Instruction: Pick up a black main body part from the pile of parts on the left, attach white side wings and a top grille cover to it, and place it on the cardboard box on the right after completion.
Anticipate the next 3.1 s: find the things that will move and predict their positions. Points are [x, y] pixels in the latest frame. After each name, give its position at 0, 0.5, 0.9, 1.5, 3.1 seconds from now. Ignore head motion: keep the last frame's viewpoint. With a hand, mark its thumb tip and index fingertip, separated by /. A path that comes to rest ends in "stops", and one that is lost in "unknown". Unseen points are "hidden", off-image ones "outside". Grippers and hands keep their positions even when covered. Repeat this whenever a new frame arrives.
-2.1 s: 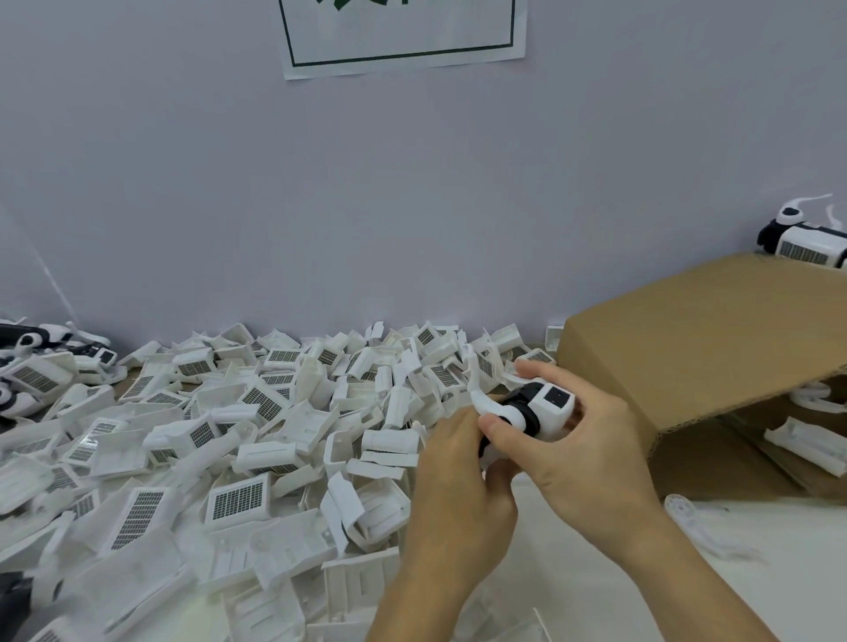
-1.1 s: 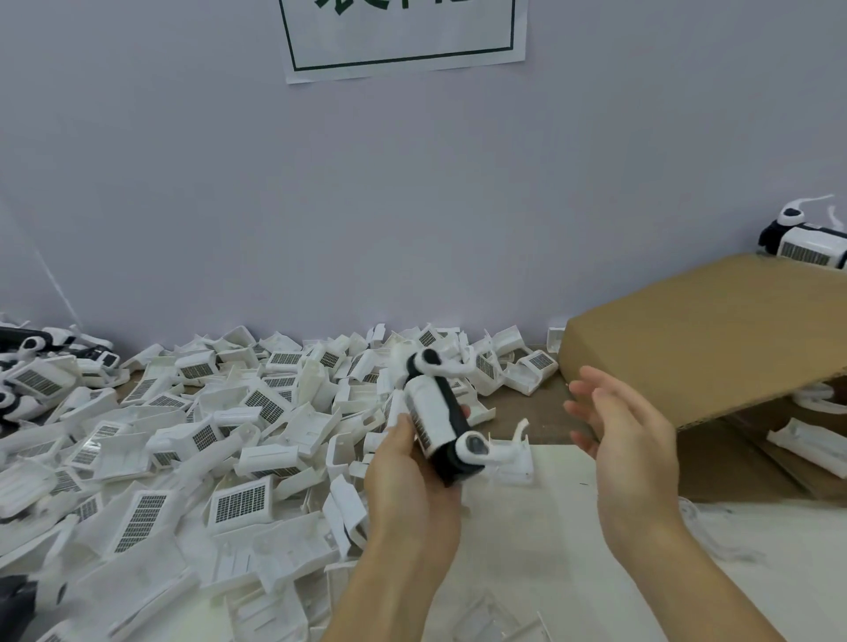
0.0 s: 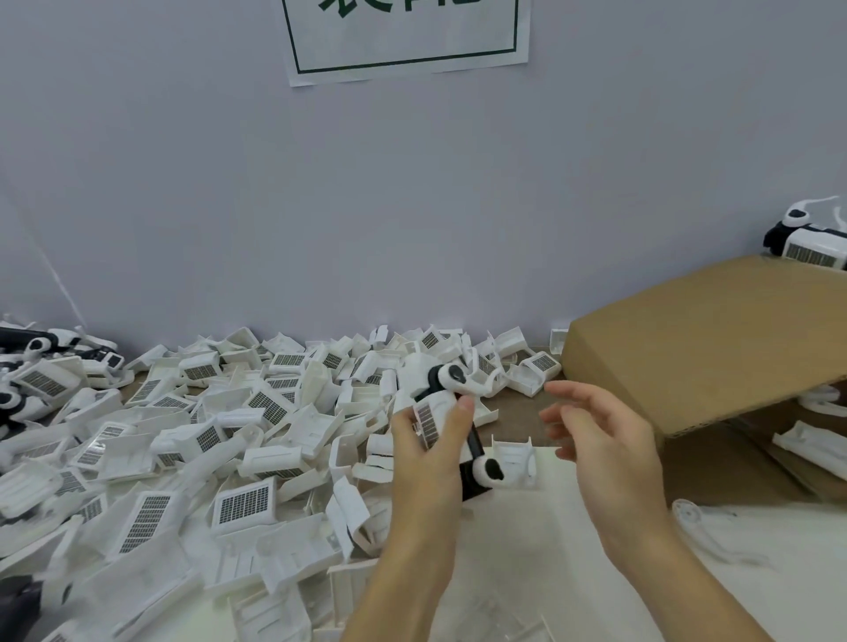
black and white robot dog toy: [447, 426] [452, 413] [510, 412] [796, 206] hidden
left hand: [471, 395]/[454, 398] [465, 402]/[440, 432] [506, 432]/[517, 447] [461, 415]/[484, 434] unknown
right hand: [565, 410]/[543, 388] [458, 465]/[463, 417] [491, 442]/[504, 447] [829, 224]/[764, 215] unknown

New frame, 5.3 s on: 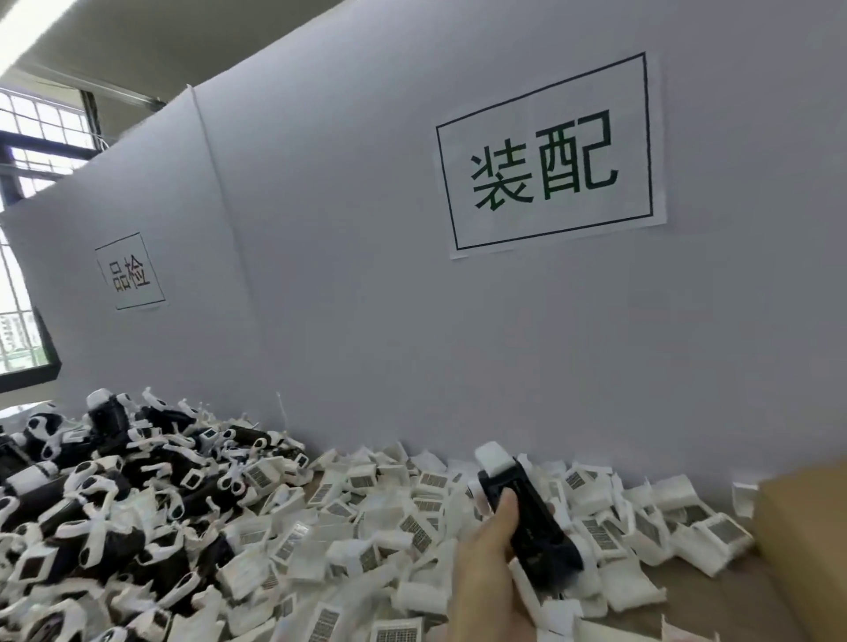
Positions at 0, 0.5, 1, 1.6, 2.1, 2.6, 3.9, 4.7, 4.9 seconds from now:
black and white robot dog toy: hidden hidden [653, 603] [656, 604] [699, 635] [710, 637] [611, 572] [639, 589] [636, 589]

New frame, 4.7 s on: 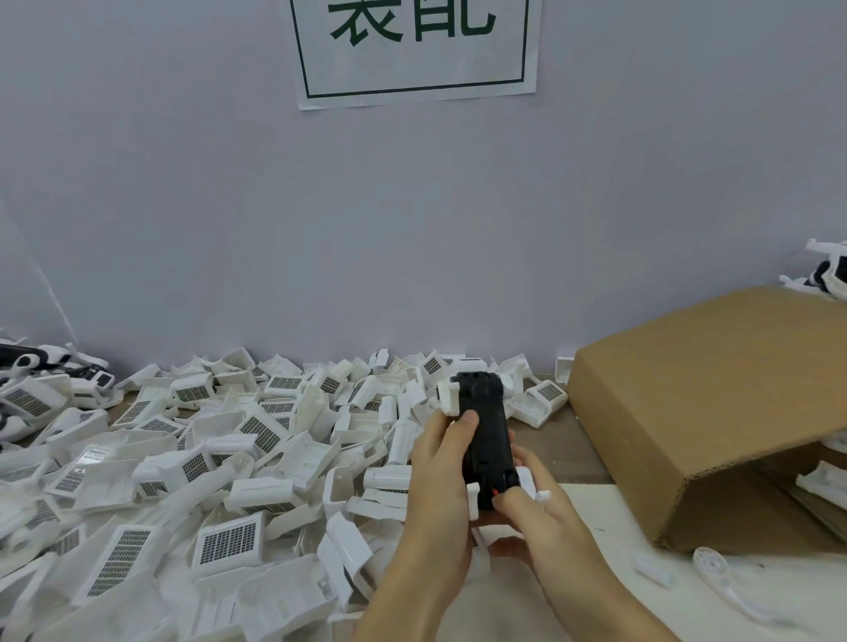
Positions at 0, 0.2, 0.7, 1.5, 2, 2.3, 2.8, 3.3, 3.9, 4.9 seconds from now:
black and white robot dog toy: [484, 437] [482, 437] [482, 440] [482, 438] [481, 440] [479, 440] [480, 441] [478, 440] [463, 428] [423, 412]
left hand: [484, 414]/[496, 419] [475, 413]/[494, 417] [472, 417]/[493, 416] [473, 416]/[491, 419] [472, 416]/[492, 425] [471, 416]/[489, 423] [470, 419]/[489, 418] [470, 418]/[491, 423] [462, 409]/[468, 413] [436, 388]/[451, 397]
right hand: [489, 488]/[478, 438] [485, 489]/[478, 438] [491, 495]/[479, 434] [484, 491]/[476, 433] [488, 505]/[475, 437] [482, 491]/[481, 438] [485, 501]/[474, 442] [488, 498]/[486, 436] [534, 452]/[520, 414] [486, 505]/[479, 473]

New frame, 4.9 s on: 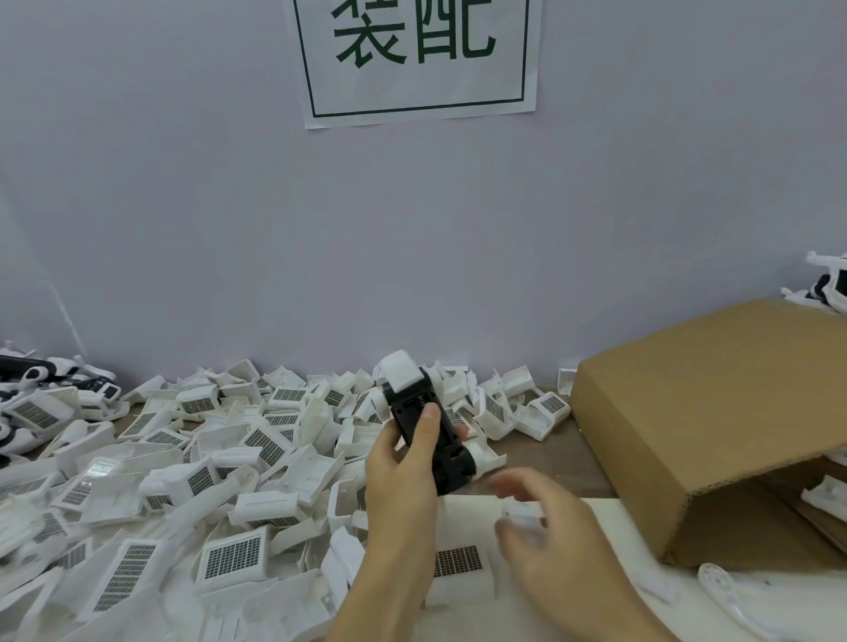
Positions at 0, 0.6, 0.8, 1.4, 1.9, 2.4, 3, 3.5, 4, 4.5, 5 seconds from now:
black and white robot dog toy: [426, 426] [431, 427] [446, 435] [492, 471] [467, 448] [502, 457] [494, 462] [515, 475] [499, 471] [522, 482] [519, 484]
white grille cover: [459, 572] [527, 491] [542, 451] [521, 467] [503, 451] [531, 469] [568, 458] [531, 474] [501, 471] [523, 487] [519, 491]
left hand: [439, 403]/[454, 412] [440, 404]/[449, 408] [452, 411]/[461, 417] [481, 423]/[525, 451] [497, 434]/[481, 421] [562, 490]/[519, 450] [511, 481]/[517, 433] [517, 448]/[531, 417] [503, 439]/[518, 435] [517, 450]/[537, 450] [514, 443]/[537, 468]
right hand: [489, 520]/[482, 488] [512, 475]/[510, 458] [558, 436]/[542, 432] [514, 497]/[504, 437] [531, 454]/[516, 486] [527, 452]/[521, 505] [563, 441]/[543, 461] [518, 457]/[512, 479] [510, 464]/[487, 481] [538, 447]/[494, 457] [527, 454]/[491, 468]

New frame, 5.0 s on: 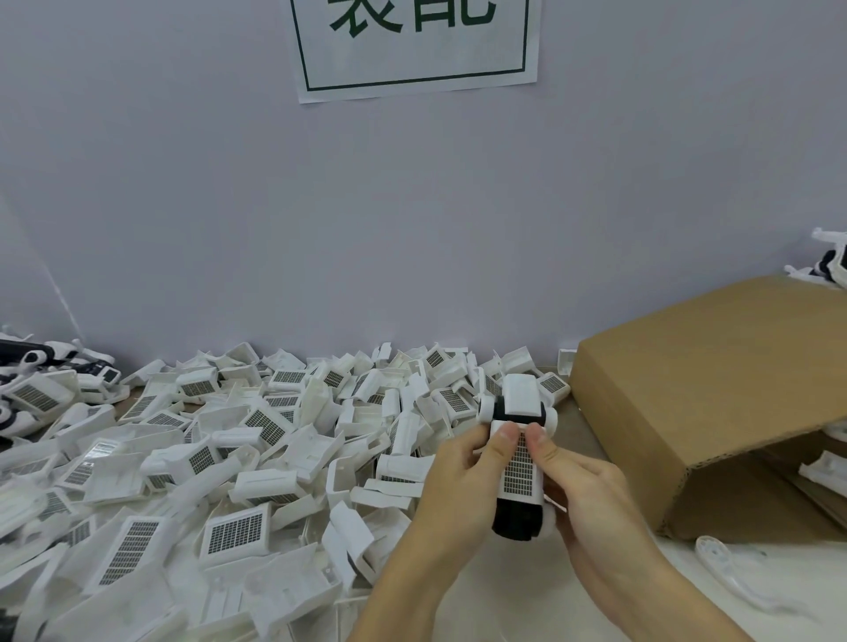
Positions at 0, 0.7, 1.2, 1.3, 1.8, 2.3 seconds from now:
black and white robot dog toy: [519, 459] [511, 443] [504, 436] [504, 435] [529, 414] [494, 443]
white grille cover: [519, 463] [513, 441] [504, 424] [504, 423] [526, 402] hidden
left hand: [513, 419]/[537, 444] [511, 449]/[520, 425] [501, 426]/[514, 427] [505, 426]/[512, 422] [470, 398]/[506, 420] [444, 394]/[456, 384]
right hand: [527, 430]/[491, 444] [530, 428]/[497, 437] [524, 431]/[494, 439] [522, 431]/[495, 439] [530, 426]/[544, 400] [538, 436]/[489, 455]

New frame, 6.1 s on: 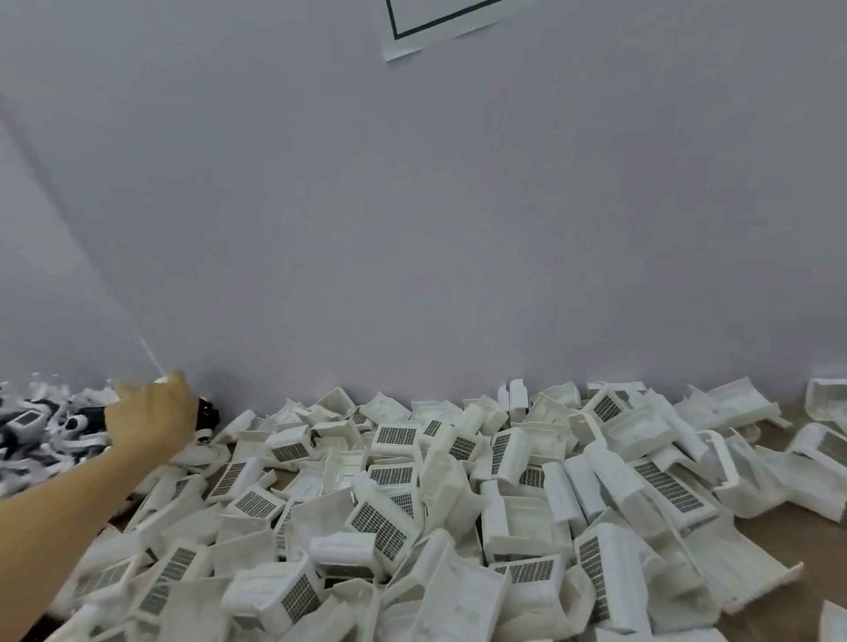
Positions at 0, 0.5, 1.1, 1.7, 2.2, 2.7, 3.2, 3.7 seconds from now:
black and white robot dog toy: hidden [285, 363] outside [840, 540] outside outside outside outside

